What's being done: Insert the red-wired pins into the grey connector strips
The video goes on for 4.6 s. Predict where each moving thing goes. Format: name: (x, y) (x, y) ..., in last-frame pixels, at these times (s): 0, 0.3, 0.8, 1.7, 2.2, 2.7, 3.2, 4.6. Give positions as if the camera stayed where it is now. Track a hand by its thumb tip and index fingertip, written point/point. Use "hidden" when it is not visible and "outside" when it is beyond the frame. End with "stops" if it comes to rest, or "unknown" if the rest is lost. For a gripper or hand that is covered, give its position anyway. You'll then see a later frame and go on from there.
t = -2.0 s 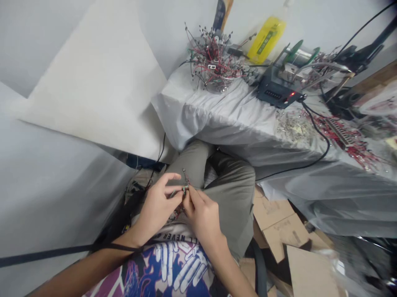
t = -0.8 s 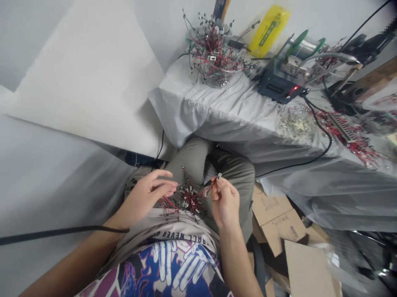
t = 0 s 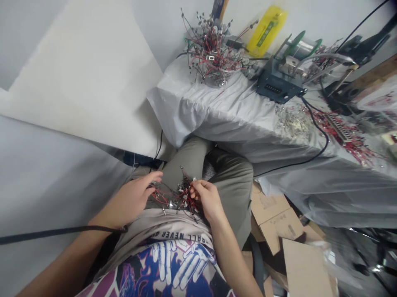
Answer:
grey connector strip with red wires: (155, 189) (144, 178) (138, 175) (147, 181) (164, 184) (168, 185) (169, 186) hidden
red-wired pin with small metal head: (194, 181) (192, 180) (198, 176) (204, 175) (182, 179) (178, 185) (181, 184) (206, 179)
left hand: (154, 185)/(162, 175) (145, 177)/(151, 165) (141, 175)/(147, 163) (144, 176)/(156, 177) (170, 180)/(174, 180) (174, 183)/(177, 187) (175, 185)/(176, 188) unknown
right hand: (191, 182)/(192, 188) (189, 181)/(191, 189) (197, 177)/(194, 182) (202, 176)/(198, 180) (177, 184)/(181, 189) (172, 192)/(179, 200) (180, 190)/(185, 199) (207, 178)/(206, 185)

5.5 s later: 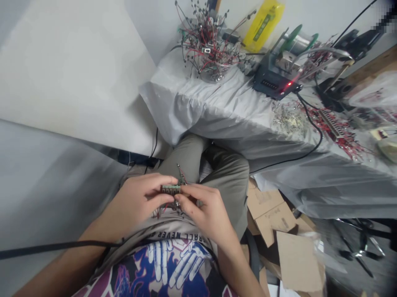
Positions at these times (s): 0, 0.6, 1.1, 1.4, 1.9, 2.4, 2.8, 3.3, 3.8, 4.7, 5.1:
grey connector strip with red wires: (171, 189) (178, 190) (177, 192) (177, 192) (174, 193) (160, 183) (168, 190) (171, 192) (172, 190) stops
left hand: (173, 193)/(178, 186) (176, 193)/(182, 192) (177, 195)/(181, 196) (175, 195)/(181, 194) (175, 198)/(182, 198) (160, 185)/(165, 182) (169, 193)/(172, 189) (170, 193)/(176, 192) (170, 192)/(177, 186) (173, 196)/(180, 190) (175, 194)/(180, 189)
right hand: (178, 195)/(180, 206) (186, 195)/(185, 210) (188, 196)/(183, 209) (186, 196)/(185, 212) (183, 196)/(182, 210) (180, 192)/(181, 201) (174, 193)/(175, 207) (178, 196)/(181, 210) (181, 194)/(178, 197) (181, 198)/(177, 206) unknown

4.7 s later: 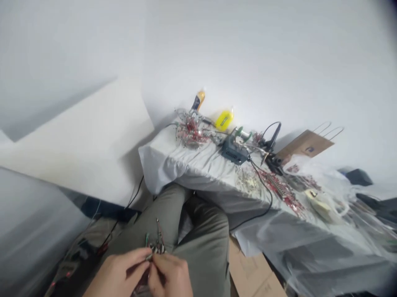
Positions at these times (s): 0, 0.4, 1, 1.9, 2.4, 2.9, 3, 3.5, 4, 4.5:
left hand: (145, 261)/(153, 254) (149, 258)/(154, 251) (145, 258)/(150, 251) (145, 257)/(153, 251) (142, 259)/(148, 254) (147, 253)/(151, 250) (147, 251)/(152, 248) (147, 254)/(153, 247) (144, 256)/(152, 252) (150, 252)/(151, 249)

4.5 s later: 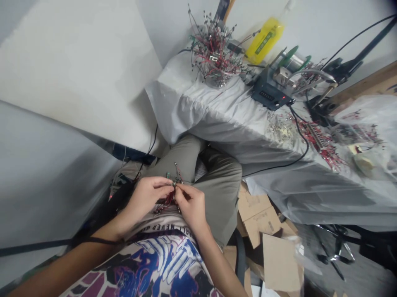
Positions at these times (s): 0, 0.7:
grey connector strip with red wires: (171, 185) (166, 177)
left hand: (173, 186)/(174, 184) (172, 178)/(171, 182)
right hand: (178, 188)/(171, 190) (173, 180)/(166, 190)

